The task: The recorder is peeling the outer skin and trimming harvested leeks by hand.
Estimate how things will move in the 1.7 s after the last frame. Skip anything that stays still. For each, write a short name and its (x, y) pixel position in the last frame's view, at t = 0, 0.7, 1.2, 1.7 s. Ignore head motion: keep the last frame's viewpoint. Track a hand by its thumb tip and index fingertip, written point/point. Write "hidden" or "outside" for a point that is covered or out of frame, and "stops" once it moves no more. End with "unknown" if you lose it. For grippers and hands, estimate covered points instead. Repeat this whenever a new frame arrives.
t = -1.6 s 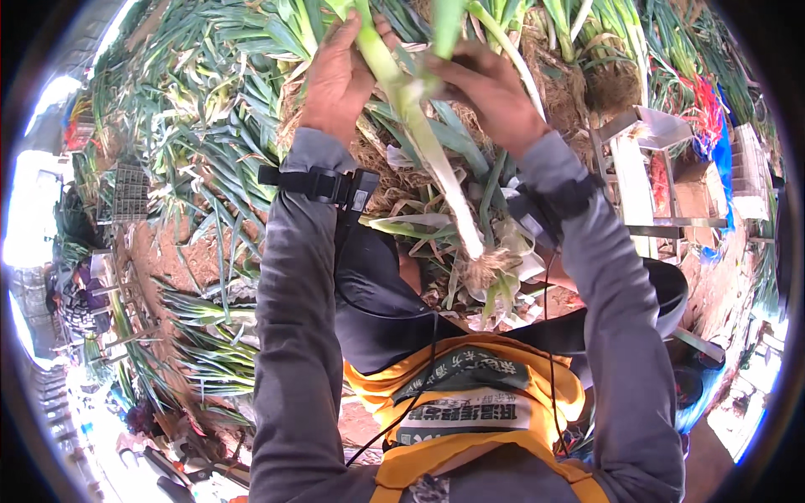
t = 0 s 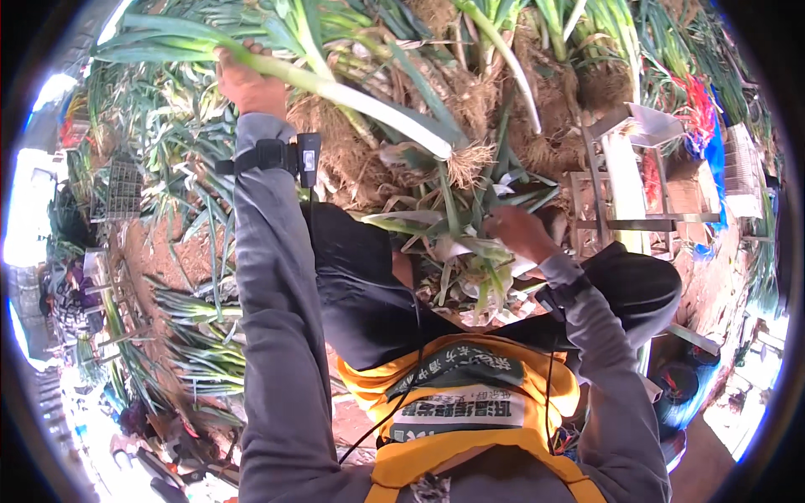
leek with white stalk and roots: (321, 87) (290, 119) (314, 61) (365, 77)
outer leek leaf with pale sheath: (475, 246) (437, 253) hidden hidden
left hand: (214, 52)/(230, 45) (230, 87)/(242, 82) (239, 28)/(257, 19) (285, 14)/(317, 3)
right hand: (485, 223)/(495, 215) (473, 250)/(469, 252) (499, 214)/(485, 184) (384, 98)/(383, 81)

